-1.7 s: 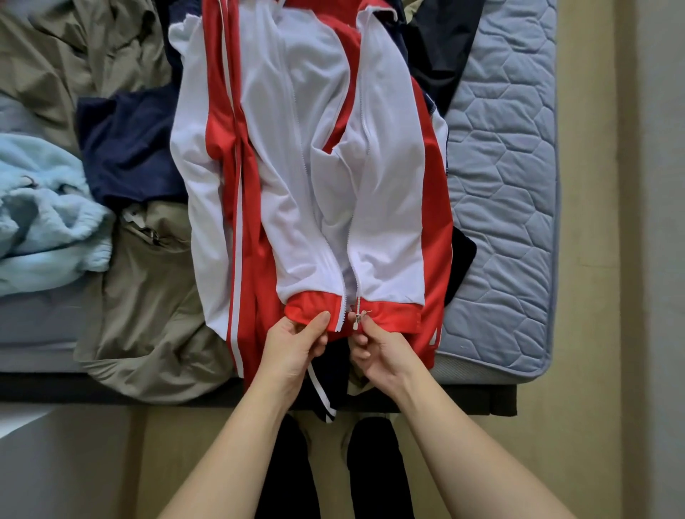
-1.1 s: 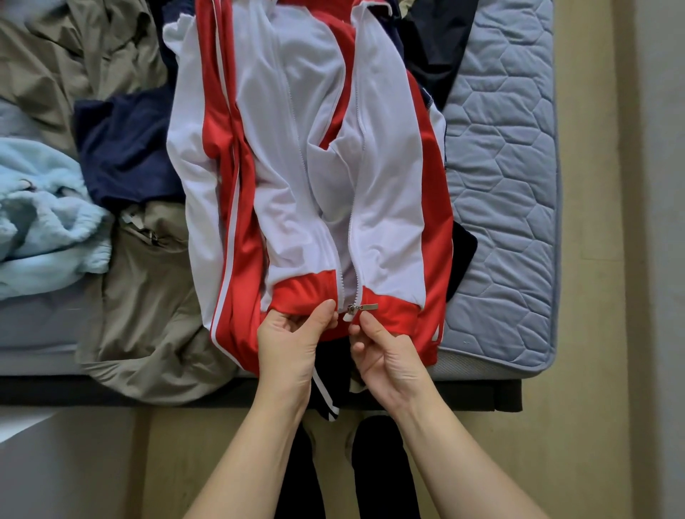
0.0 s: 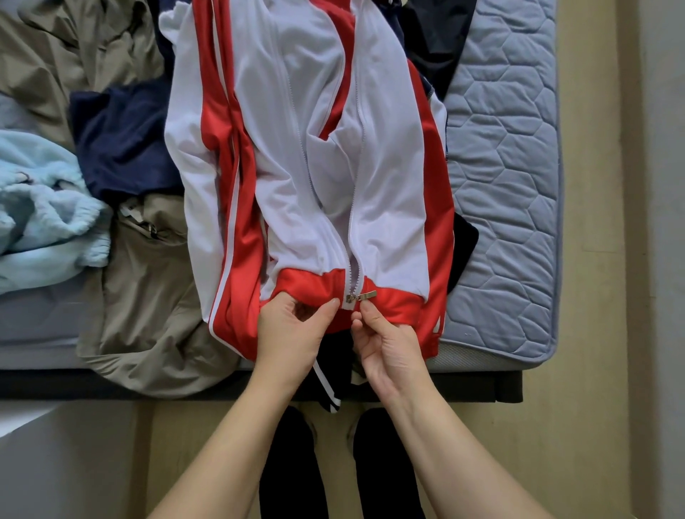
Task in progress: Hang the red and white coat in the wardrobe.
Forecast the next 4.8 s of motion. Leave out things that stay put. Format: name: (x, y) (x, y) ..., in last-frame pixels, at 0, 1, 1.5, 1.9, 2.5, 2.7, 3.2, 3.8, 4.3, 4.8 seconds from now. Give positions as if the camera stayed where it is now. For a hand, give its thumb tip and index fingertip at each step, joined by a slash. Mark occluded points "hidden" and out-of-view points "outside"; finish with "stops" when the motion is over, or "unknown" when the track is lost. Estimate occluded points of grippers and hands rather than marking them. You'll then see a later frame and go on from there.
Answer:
red and white zip jacket: (321, 161) (319, 163) (317, 158) (321, 157) (327, 174) (331, 183) (336, 203) (356, 204) (357, 206) (290, 169)
left hand: (335, 299)/(333, 296) (331, 327)/(325, 330) (327, 278)/(298, 289) (333, 259)/(328, 265) (321, 229)/(312, 234) (291, 253)/(286, 253) (298, 253)/(288, 260) (385, 45)/(373, 24) (346, 53)/(349, 45) outside
right hand: (357, 304)/(351, 304) (368, 319)/(357, 311) (374, 232)/(358, 233) (385, 221)/(380, 226) (383, 164)/(376, 169) (376, 175)/(375, 175) (404, 163)/(396, 167) (406, 144)/(410, 169) (428, 107)/(436, 102) (492, 81)/outside

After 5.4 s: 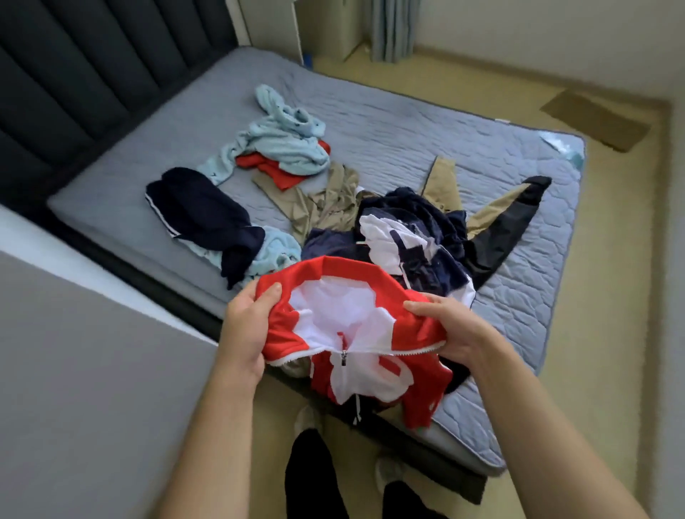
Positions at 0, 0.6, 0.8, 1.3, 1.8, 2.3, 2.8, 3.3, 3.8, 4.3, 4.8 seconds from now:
red and white zip jacket: (353, 342) outside hidden hidden hidden hidden hidden hidden hidden hidden hidden
right hand: (401, 308)/(396, 304) (152, 489)/(97, 509) unknown

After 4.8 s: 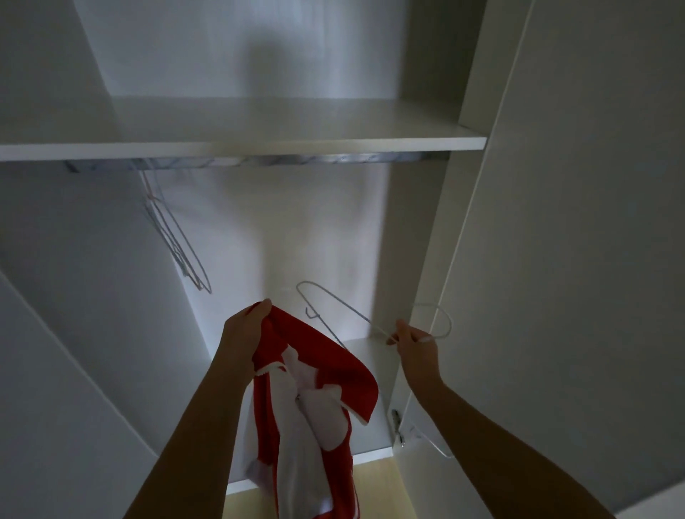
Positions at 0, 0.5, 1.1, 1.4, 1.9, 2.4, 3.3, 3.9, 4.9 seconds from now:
red and white zip jacket: (308, 412) (329, 441) (315, 422) (323, 411) (349, 423) (350, 363) (338, 255) (339, 261) (334, 261)
white wire hanger: (380, 348) (399, 280) (353, 354) (360, 362) (364, 355) (365, 280) (352, 179) (353, 194) (353, 194)
left hand: (271, 300)/(273, 311) (300, 318)/(305, 331) (242, 296)/(246, 313) (247, 278)/(249, 299) (315, 288)/(296, 307) (321, 274)/(312, 274) (317, 180)/(316, 180) (309, 200)/(317, 197) (314, 249)/(312, 248)
right hand: (400, 322)/(388, 342) (444, 273)/(443, 308) (376, 341)/(386, 381) (381, 356)/(396, 389) (357, 354)/(371, 372) (357, 278)/(353, 288) (350, 172)/(351, 186) (345, 236)/(346, 233) (334, 256)/(331, 257)

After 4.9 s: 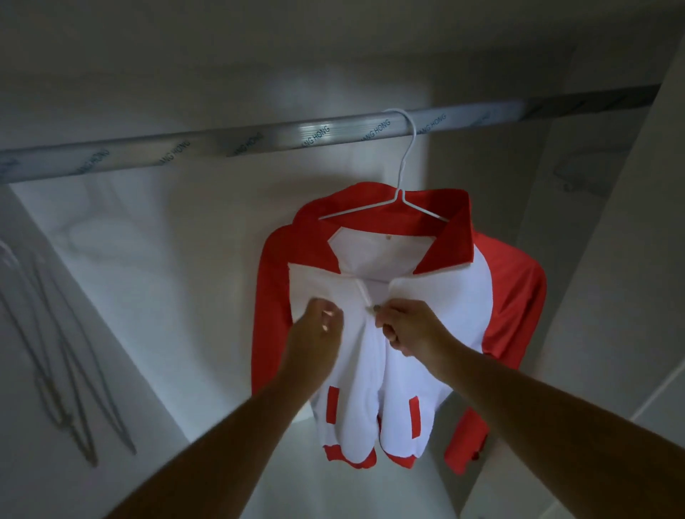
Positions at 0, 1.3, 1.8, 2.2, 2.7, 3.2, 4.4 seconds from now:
red and white zip jacket: (385, 332) (409, 316) (423, 323) (436, 335) (418, 335) (408, 342) (502, 358)
white wire hanger: (399, 199) (400, 193) (385, 194) (388, 194) (381, 200) (389, 199) (471, 117)
left hand: (341, 310)/(337, 308) (441, 211)/(420, 204) (416, 213)/(401, 209) (413, 217)/(399, 197) (387, 244)/(384, 200) (395, 252)/(391, 209) outside/(684, 499)
right hand: (383, 321)/(381, 327) (509, 276)/(505, 242) (493, 337)/(507, 334) (475, 352)/(480, 343) (460, 317)/(475, 321) (461, 281)/(453, 273) outside

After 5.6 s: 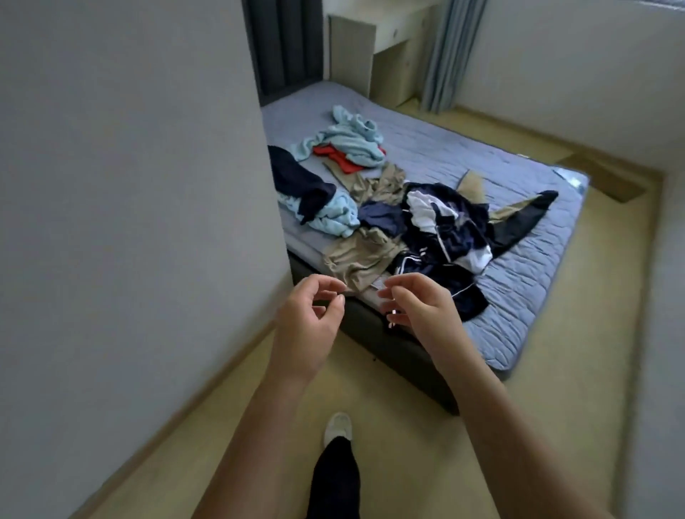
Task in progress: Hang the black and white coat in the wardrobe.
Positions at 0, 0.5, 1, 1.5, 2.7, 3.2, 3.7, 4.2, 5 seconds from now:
black and white zip jacket: (444, 230) (444, 230) (444, 230) (444, 230) (437, 231) (434, 223) (463, 162) (467, 126) (472, 102)
left hand: (341, 296)/(348, 291) (428, 199)/(436, 196) (423, 227)/(426, 223) (408, 266)/(414, 252) (413, 232)/(413, 230) (417, 216)/(414, 218) (457, 121)/(460, 121) (490, 27)/(498, 32) outside
right hand: (394, 289)/(382, 286) (475, 234)/(467, 227) (466, 246)/(464, 246) (450, 253)/(457, 236) (448, 240)/(459, 241) (446, 217)/(445, 214) (498, 108)/(498, 106) (502, 85)/(495, 92) (500, 39)/(502, 42)

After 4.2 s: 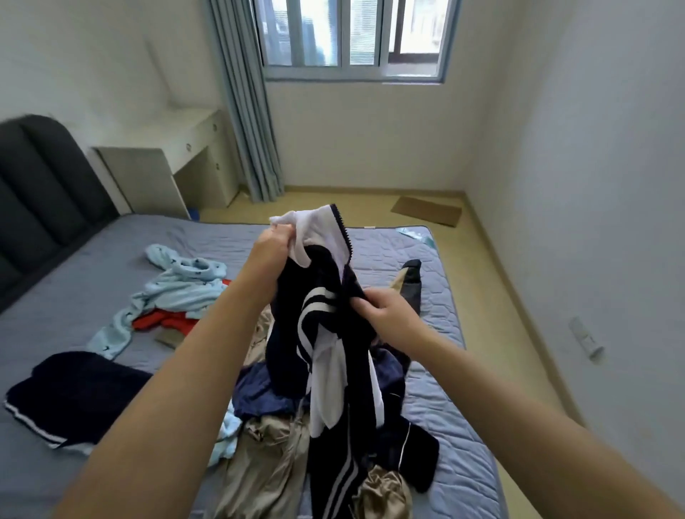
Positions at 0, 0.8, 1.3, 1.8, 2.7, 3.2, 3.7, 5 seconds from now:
black and white zip jacket: (326, 342) (321, 336) (311, 333) (321, 296) (346, 294) (346, 299) (354, 278) (358, 275)
left hand: (293, 227)/(309, 234) (268, 191)/(280, 205) (211, 145)/(215, 170) (235, 171)/(190, 142) (241, 172)/(219, 161) (256, 136)/(289, 133) (298, 35)/outside (238, 108)/(230, 113)
right hand: (350, 299)/(347, 313) (323, 271)/(328, 277) (360, 311)/(380, 318) (427, 192)/(458, 180) (523, 163)/(534, 167) (489, 147)/(448, 153) (366, 151)/(361, 141) (487, 143)/(487, 140)

